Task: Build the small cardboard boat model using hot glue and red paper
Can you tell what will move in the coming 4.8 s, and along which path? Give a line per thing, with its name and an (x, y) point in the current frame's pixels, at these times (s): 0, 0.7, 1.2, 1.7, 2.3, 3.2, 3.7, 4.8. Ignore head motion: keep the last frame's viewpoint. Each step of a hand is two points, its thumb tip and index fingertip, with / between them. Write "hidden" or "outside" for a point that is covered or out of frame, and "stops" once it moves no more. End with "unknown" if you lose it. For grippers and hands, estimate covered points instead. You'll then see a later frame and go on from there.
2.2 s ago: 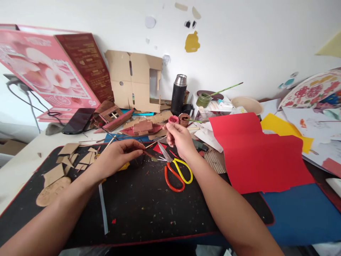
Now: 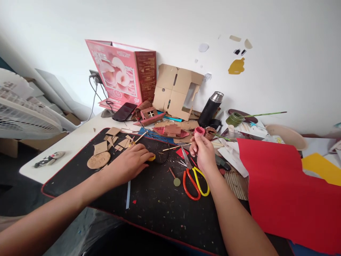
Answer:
left hand: (148, 162)/(155, 158) (140, 153)/(150, 153) (143, 153)/(150, 155) unknown
right hand: (196, 131)/(192, 141) (199, 130)/(194, 140) (195, 132)/(191, 141) (198, 130)/(193, 140) (202, 129)/(196, 139) (202, 129)/(196, 138) (196, 131)/(192, 140) (210, 126)/(203, 136)

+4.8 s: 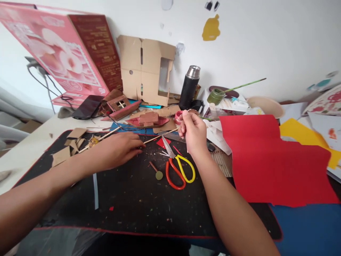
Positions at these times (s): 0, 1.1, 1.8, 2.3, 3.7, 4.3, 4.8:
thin red-brown stick: hidden hidden (190, 113) (187, 117) (151, 133) stops
left hand: (141, 147)/(145, 148) (169, 118)/(162, 122) (154, 109)/(155, 112) (151, 112)/(152, 115) (147, 134)/(150, 133) (146, 133)/(148, 135) (145, 131)/(146, 134)
right hand: (185, 107)/(181, 121) (190, 105)/(184, 119) (187, 108)/(181, 122) (180, 113)/(174, 126) (151, 134)/(153, 139) (150, 132)/(153, 140) (152, 129)/(154, 137)

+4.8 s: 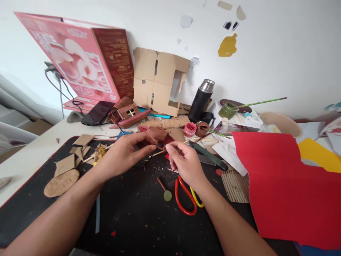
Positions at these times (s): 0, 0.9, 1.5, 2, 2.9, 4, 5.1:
thin red-brown stick: (161, 147) (159, 145) (161, 146) (161, 147) (161, 150) (123, 120) (36, 92)
left hand: (157, 146)/(156, 148) (159, 142)/(157, 145) (162, 145)/(159, 147) (163, 148)/(163, 142) (165, 153)/(165, 144) (123, 120)/(125, 119) (41, 96)/(40, 90)
right hand: (166, 144)/(165, 152) (162, 149)/(162, 155) (164, 147)/(164, 151) (163, 149)/(162, 149) (161, 151)/(161, 152) (157, 147)/(158, 150) (109, 167)/(115, 158)

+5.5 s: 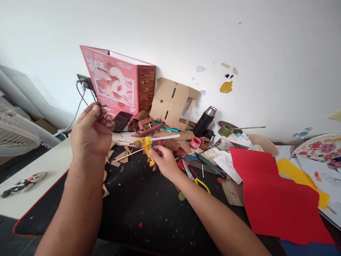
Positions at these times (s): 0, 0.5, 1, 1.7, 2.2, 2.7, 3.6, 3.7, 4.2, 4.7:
yellow hot glue gun: (147, 147) (181, 137) (192, 148) (194, 151) (191, 151) (194, 153) (195, 152) (193, 155) (194, 153) (194, 150)
thin red-brown stick: (103, 108) (136, 114) (159, 131) (166, 139) stops
left hand: (106, 106)/(99, 107) (138, 112)/(132, 112) (162, 132)/(157, 129) (169, 138)/(163, 135) (172, 140)/(165, 136) (172, 139)/(165, 136) (171, 139)/(165, 136) (172, 139)/(165, 136) stops
right hand: (147, 149)/(148, 153) (185, 138)/(177, 151) (189, 150)/(183, 159) (189, 154)/(181, 166) (186, 156)/(179, 167) (192, 157)/(179, 168) (193, 156)/(184, 171) (191, 159)/(182, 173) (191, 156)/(180, 167) (188, 152)/(184, 166)

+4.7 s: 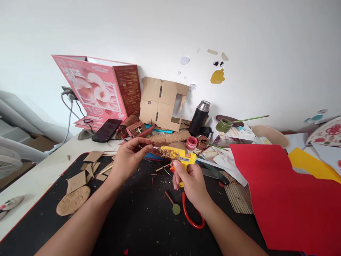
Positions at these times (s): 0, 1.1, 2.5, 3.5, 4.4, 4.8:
right hand: (174, 159)/(174, 175) (174, 159)/(180, 180) stops

